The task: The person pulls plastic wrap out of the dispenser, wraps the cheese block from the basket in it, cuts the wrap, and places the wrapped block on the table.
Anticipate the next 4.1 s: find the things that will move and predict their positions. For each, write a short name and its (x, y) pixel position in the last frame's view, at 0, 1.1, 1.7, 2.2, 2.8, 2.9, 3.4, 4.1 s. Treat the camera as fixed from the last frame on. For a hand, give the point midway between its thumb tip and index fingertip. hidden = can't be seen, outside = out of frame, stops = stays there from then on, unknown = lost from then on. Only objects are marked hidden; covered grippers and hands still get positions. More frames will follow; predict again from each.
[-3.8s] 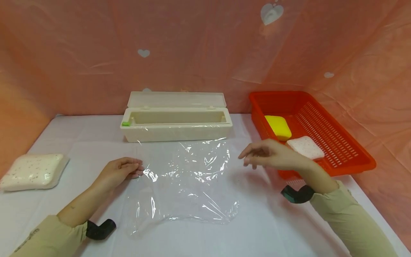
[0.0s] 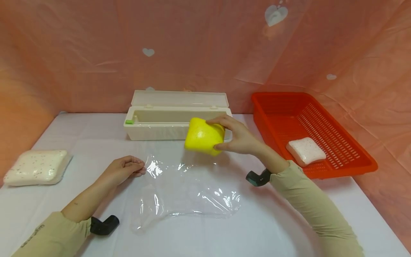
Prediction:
yellow cheese block: (205, 136) (183, 168) stops
clear plastic wrap sheet: (187, 182) (186, 182) (185, 182) (184, 180) (184, 180) (184, 180) (184, 179) (183, 167)
left hand: (141, 165) (141, 166) (141, 165) (132, 162) (144, 216) (143, 223) (143, 219) (138, 178)
right hand: (208, 135) (185, 162) (186, 168) (195, 166) (225, 206) (227, 209) (226, 207) (223, 169)

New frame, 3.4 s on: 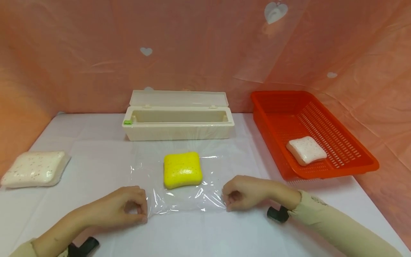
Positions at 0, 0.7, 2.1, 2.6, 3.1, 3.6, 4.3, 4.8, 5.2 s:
yellow cheese block: (183, 170) (183, 170) (183, 170) (183, 170) (181, 169) (181, 161) (180, 143) stops
clear plastic wrap sheet: (184, 180) (182, 168) (181, 168) (180, 168) (181, 167) (181, 159) (180, 143) stops
left hand: (142, 220) (137, 179) (142, 173) (138, 163) (168, 180) (170, 165) (168, 139) (170, 139) (168, 143)
right hand: (226, 207) (222, 170) (220, 165) (207, 160) (188, 175) (190, 158) (193, 140) (190, 136) (191, 138)

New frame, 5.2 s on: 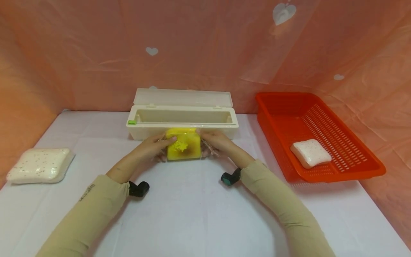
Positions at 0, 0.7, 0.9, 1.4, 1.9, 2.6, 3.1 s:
left hand: (171, 143) (146, 148) (144, 147) (137, 144) (133, 114) (137, 116) (137, 117)
right hand: (194, 138) (211, 145) (214, 142) (223, 131) (200, 119) (152, 114) (134, 117)

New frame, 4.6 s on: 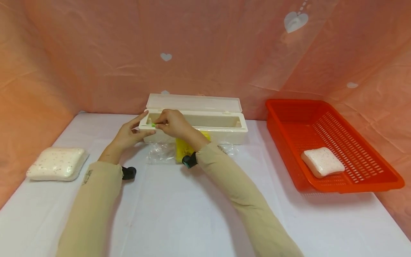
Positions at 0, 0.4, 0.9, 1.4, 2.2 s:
green slide cutter: (153, 125) (157, 125) (161, 125) (166, 126) (183, 126)
right hand: (152, 125) (155, 125) (159, 126) (164, 126) (181, 126)

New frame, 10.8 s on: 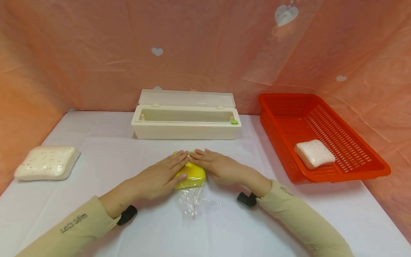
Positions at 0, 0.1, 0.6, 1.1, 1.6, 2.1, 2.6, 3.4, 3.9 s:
clear plastic wrap sheet: (190, 180) (190, 180) (190, 179) (190, 173) (190, 167) stops
right hand: (195, 165) (194, 166) (200, 165) (194, 165) (192, 164) (195, 168) (201, 174) (194, 166) (194, 159)

